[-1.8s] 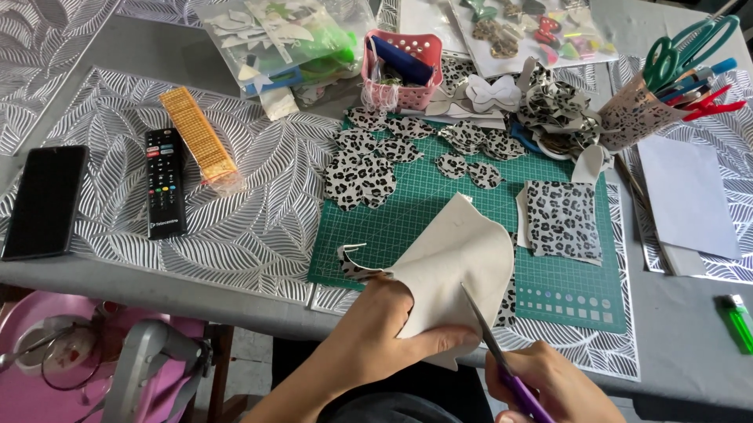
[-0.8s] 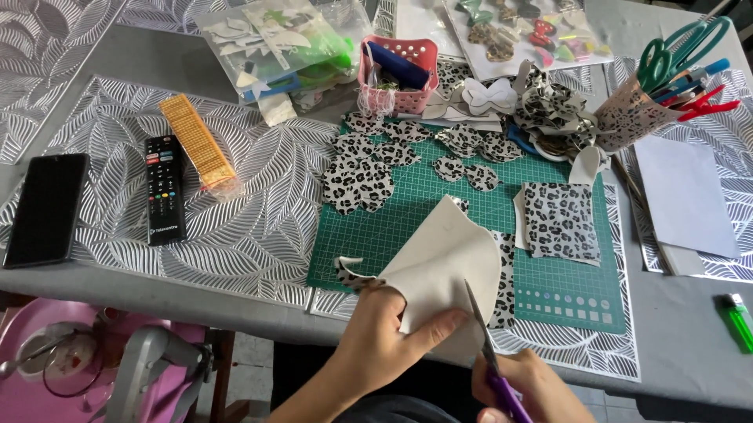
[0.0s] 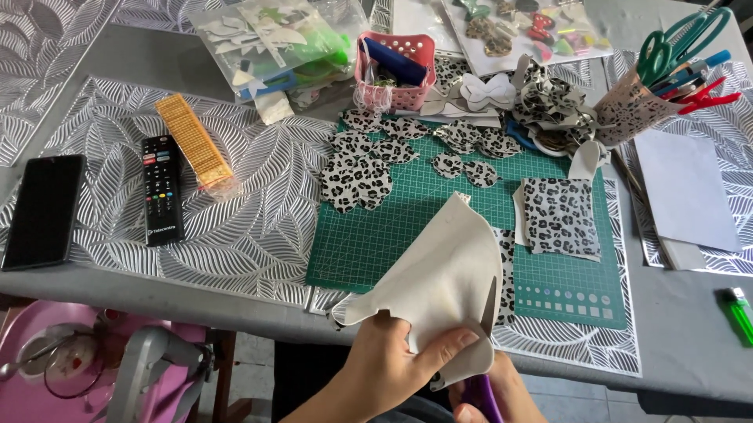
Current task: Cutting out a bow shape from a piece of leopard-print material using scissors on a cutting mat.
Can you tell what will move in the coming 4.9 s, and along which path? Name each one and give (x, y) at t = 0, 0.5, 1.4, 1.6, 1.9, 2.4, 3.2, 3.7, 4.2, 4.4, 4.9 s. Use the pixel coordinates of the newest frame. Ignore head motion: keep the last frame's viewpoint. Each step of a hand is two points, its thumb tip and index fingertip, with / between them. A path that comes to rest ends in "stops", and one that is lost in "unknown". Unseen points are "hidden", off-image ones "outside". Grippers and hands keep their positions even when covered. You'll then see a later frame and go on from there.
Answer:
leopard-print sheet with white backing: (441, 280) (447, 280) (457, 283) (455, 281) (442, 280) (430, 283) (432, 285) (433, 283) (441, 272) (448, 269) (458, 270)
left hand: (470, 340)/(414, 352) (460, 344)/(406, 347) (465, 350)/(396, 355) (465, 348)/(408, 344) (461, 337)/(421, 339) (456, 335)/(425, 347) (461, 337)/(435, 351) (460, 339)/(412, 349) (452, 335)/(424, 304) (446, 335)/(390, 317) (440, 329)/(401, 285)
right hand: (456, 410)/(456, 401) outside/(482, 412) outside/(501, 408) (490, 419)/(501, 407) (473, 414)/(472, 404) (450, 411)/(456, 410) (448, 404)/(450, 406) (449, 399)/(453, 402) (464, 409)/(473, 403) (483, 422)/(495, 406) (488, 417)/(510, 391)

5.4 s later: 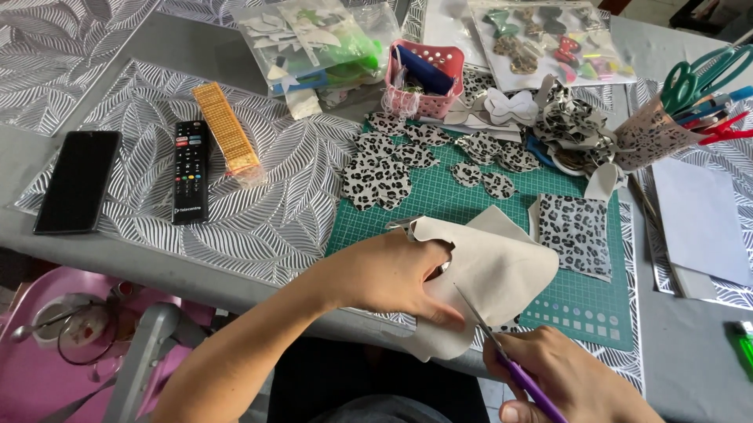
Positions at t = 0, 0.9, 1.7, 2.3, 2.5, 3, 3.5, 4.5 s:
purple-handled scissors: (504, 355) (508, 347) (469, 351) (546, 266) (539, 268) (534, 340) (476, 348) (476, 310)
leopard-print sheet with white backing: (482, 273) (484, 275) (415, 242) (461, 267) (461, 266) (468, 271) (474, 265) (477, 258)
left hand: (462, 329)/(425, 285) (457, 284)/(474, 285) (422, 267)/(419, 226) (456, 270)/(427, 270) (452, 268)/(427, 271) (446, 275)/(446, 276) (439, 267)/(441, 258) (460, 276)/(447, 290)
right hand: (496, 412)/(506, 387) (496, 394)/(505, 392) (467, 388)/(468, 384) (491, 291)/(515, 296) (483, 286)/(512, 294) (490, 375)/(499, 372) (456, 393)/(477, 395) (479, 366)/(471, 352)

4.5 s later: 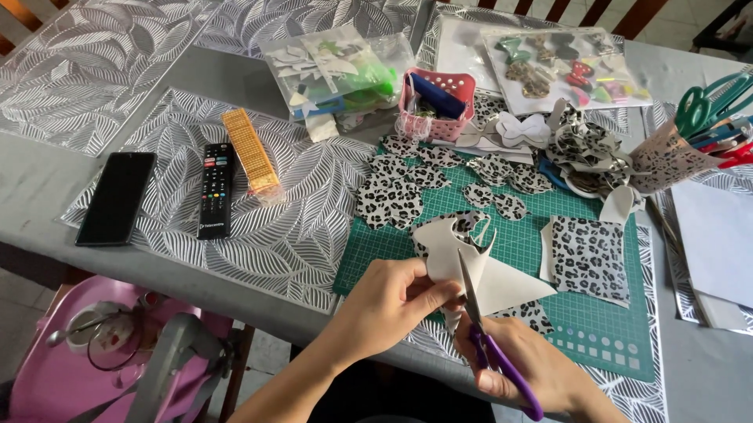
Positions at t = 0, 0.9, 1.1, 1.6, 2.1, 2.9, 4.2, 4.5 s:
right hand: (478, 381)/(474, 369) (469, 376)/(480, 363) (468, 378)/(483, 366) (459, 378)/(460, 375) (458, 380)/(451, 370) (452, 382)/(461, 378) (466, 389)/(480, 380) (477, 387)/(466, 377)

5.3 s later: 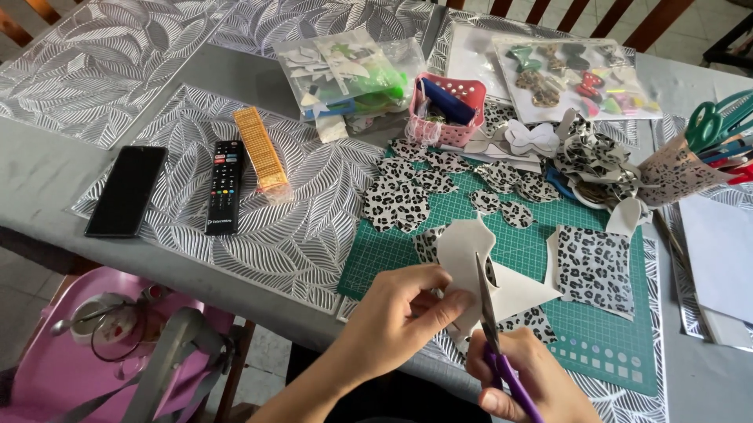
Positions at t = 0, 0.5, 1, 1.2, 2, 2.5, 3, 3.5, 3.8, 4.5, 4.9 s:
leopard-print sheet with white backing: (492, 282) (493, 286) (494, 292) (496, 294) (499, 300) (500, 300) (502, 295) (503, 293) stops
left hand: (469, 302)/(454, 318) (477, 308)/(454, 324) (477, 308)/(457, 325) (481, 304)/(480, 306) (485, 314)/(465, 331) (484, 313)/(474, 320) (477, 314)/(471, 321) (474, 313)/(469, 322) (477, 301)/(474, 296) (472, 306)/(471, 273) (474, 301)/(478, 288)
right hand: (477, 399)/(487, 388) (485, 396)/(485, 385) (485, 398)/(499, 390) (488, 397)/(498, 390) (490, 399)/(502, 388) (484, 400)/(501, 392) (461, 395)/(462, 389) (451, 389)/(461, 388) (451, 389)/(458, 384) (452, 388)/(453, 380) (456, 383)/(442, 333)

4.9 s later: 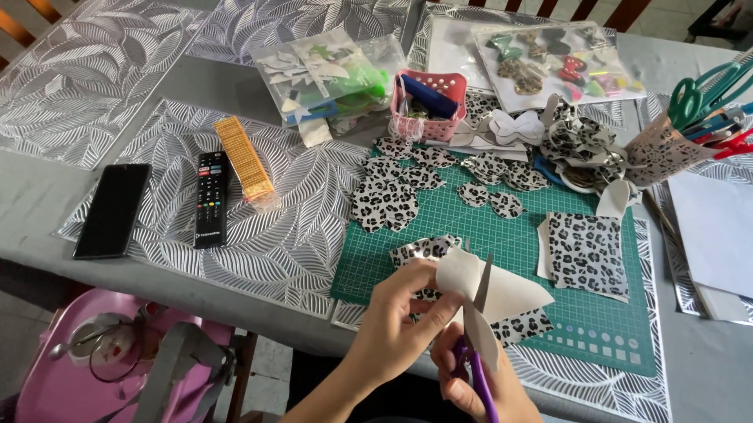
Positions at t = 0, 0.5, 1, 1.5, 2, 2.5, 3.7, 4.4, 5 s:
bow-shaped cutout: (468, 308) (466, 307) (458, 308) (454, 311) (461, 314) (457, 314) (450, 328) (444, 321) (452, 321)
left hand: (460, 298)/(465, 284) (455, 304)/(468, 301) (448, 303)/(461, 302) (445, 301)/(460, 298) (455, 299)/(462, 309) (454, 298)/(453, 313) (459, 305)/(452, 323) (457, 307)/(462, 321) (463, 310)/(457, 325)
right hand: (447, 382)/(434, 331) (445, 386)/(438, 375) (445, 383)/(434, 369) (444, 387)/(432, 341) (450, 386)/(445, 365) (454, 391)/(467, 385) (468, 402)/(460, 393) (466, 405)/(483, 397) (473, 403)/(481, 393)

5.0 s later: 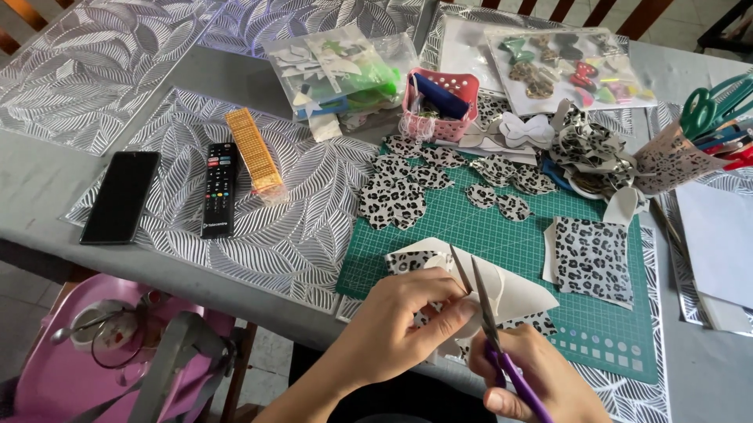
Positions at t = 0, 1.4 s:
purple-handled scissors: (493, 340) (493, 264)
leopard-print sheet with white backing: (492, 294) (447, 308)
bow-shaped cutout: (462, 320) (427, 246)
left hand: (475, 309)/(467, 324) (423, 243)/(436, 245)
right hand: (482, 401)/(487, 393) (452, 293)/(476, 293)

